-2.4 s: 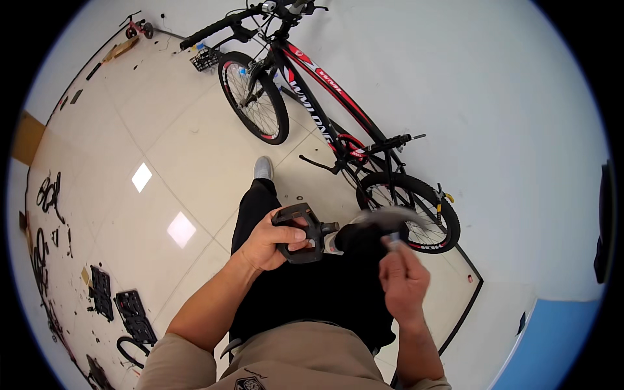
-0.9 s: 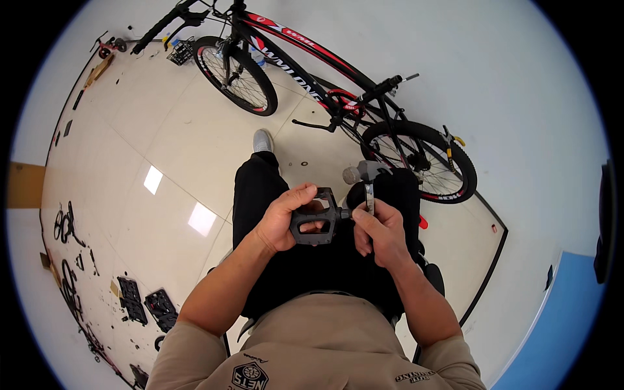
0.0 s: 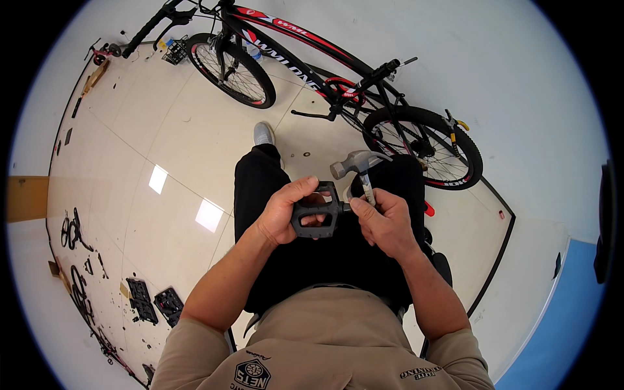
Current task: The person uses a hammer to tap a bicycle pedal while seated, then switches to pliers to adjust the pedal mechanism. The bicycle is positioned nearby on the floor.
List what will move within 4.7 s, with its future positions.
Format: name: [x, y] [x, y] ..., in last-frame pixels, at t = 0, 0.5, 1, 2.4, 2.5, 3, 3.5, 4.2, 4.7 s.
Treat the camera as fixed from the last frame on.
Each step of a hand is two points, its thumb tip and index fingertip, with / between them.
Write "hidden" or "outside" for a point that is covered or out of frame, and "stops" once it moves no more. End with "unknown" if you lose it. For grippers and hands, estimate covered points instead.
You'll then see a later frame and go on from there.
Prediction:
black bicycle pedal: [317, 209] [325, 196] [302, 178] [290, 170] [295, 173] [288, 172] [292, 170] [279, 168] [286, 173]
claw hammer: [370, 194] [380, 183] [376, 181] [406, 180] [380, 186] [364, 189] [408, 177] [366, 191] [380, 185]
left hand: [311, 176]/[325, 186] [321, 183]/[328, 179] [286, 158]/[302, 165] [272, 148]/[291, 154] [275, 151]/[293, 160] [270, 151]/[288, 158] [273, 149]/[289, 159] [259, 148]/[273, 158] [268, 150]/[283, 161]
right hand: [354, 205]/[356, 209] [363, 200]/[363, 191] [374, 196]/[366, 177] [396, 192]/[396, 169] [375, 200]/[373, 183] [363, 201]/[359, 191] [393, 190]/[390, 170] [371, 196]/[352, 188] [390, 199]/[365, 172]

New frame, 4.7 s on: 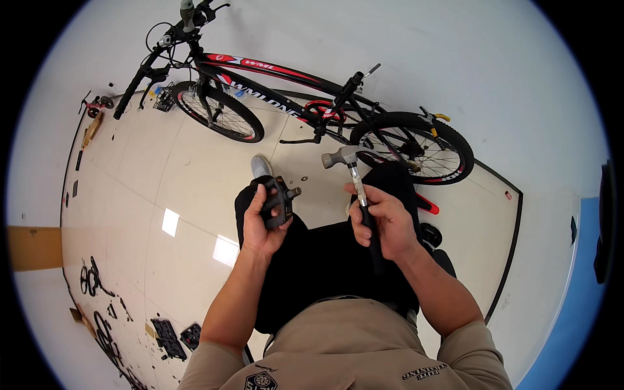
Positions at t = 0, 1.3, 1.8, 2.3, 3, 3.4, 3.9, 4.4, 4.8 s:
black bicycle pedal: [277, 202] [290, 212] [297, 208] [300, 208] [323, 175] [321, 175] [321, 175] [320, 172] [308, 177]
claw hammer: [362, 197] [381, 181] [376, 178] [368, 169] [378, 58] [382, 34] [388, 46] [418, 156] [364, 198]
left hand: [257, 184]/[273, 191] [272, 188]/[292, 199] [280, 189]/[292, 197] [283, 190]/[294, 200] [308, 161]/[317, 167] [307, 161]/[314, 168] [307, 161]/[315, 168] [310, 159]/[315, 164] [301, 167]/[306, 170]
right hand: [373, 207]/[346, 188] [385, 177]/[371, 171] [363, 191]/[359, 194] [371, 186]/[365, 194] [390, 61]/[399, 61] [393, 40]/[401, 40] [399, 52]/[406, 53] [409, 171]/[410, 177] [354, 210]/[364, 212]

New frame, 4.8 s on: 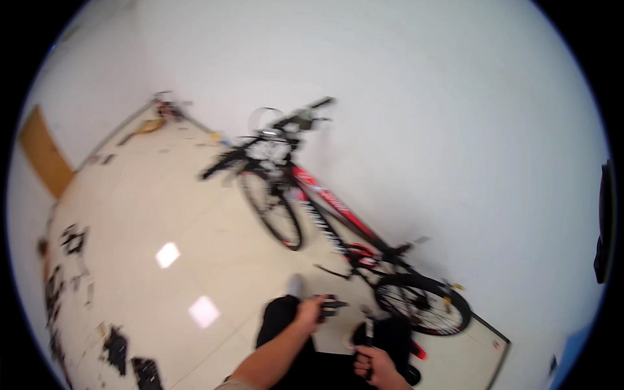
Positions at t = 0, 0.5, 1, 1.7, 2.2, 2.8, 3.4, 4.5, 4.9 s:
black bicycle pedal: [327, 306] [306, 320] [288, 312] [301, 339] [301, 340] [299, 337] [300, 333] [312, 344] [312, 344]
claw hammer: [370, 341] [364, 334] [380, 331] [359, 340] [354, 354] [359, 368] [359, 349] stops
left hand: [325, 295]/[327, 299] [307, 313]/[307, 314] [285, 309]/[284, 310] [292, 323]/[305, 333] [294, 317]/[312, 331] [293, 314]/[306, 328] [290, 311]/[304, 324] [304, 321]/[312, 333] [303, 321]/[312, 333]
right hand: [358, 348]/[365, 352] [354, 342]/[363, 348] [370, 332]/[370, 336] [357, 340]/[347, 339] [346, 360]/[347, 348] [346, 364]/[348, 358] [351, 353]/[350, 349] [342, 355]/[341, 358] [338, 357]/[340, 357]

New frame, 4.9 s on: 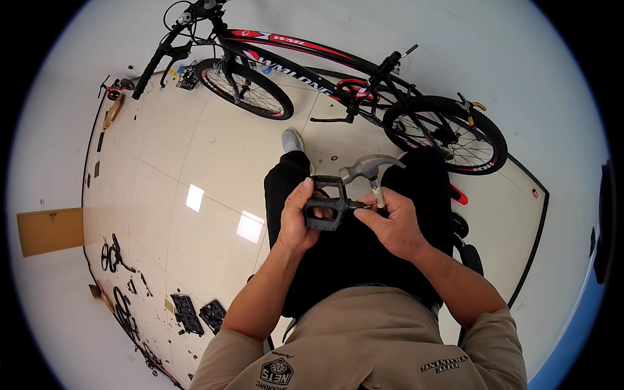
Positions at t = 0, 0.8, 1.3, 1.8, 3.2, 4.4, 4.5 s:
right hand: [359, 209]/[363, 209] [362, 202]/[365, 209] [359, 209]/[363, 209] [358, 210]/[363, 207] [365, 196]/[366, 207] stops

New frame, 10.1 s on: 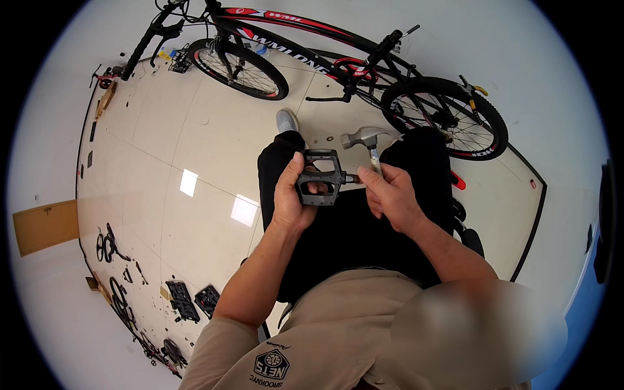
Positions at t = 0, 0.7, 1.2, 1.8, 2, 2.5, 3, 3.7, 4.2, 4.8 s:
black bicycle pedal: [320, 176] [320, 180] [323, 173] [321, 173] [326, 175] [327, 175] [334, 175] stops
claw hammer: [376, 167] [371, 167] [376, 160] [376, 161] [381, 161] stops
left hand: [294, 153]/[309, 178] [292, 153]/[306, 181] [313, 163]/[321, 156] [325, 176]/[318, 158] [331, 179]/[327, 159] [327, 172]/[328, 158] [334, 170]/[334, 158] stops
right hand: [361, 174]/[362, 185] [355, 179]/[358, 190] [357, 176]/[357, 174] [360, 171]/[364, 183] [364, 173]/[366, 181] [368, 167]/[369, 180] [370, 168]/[372, 176] stops

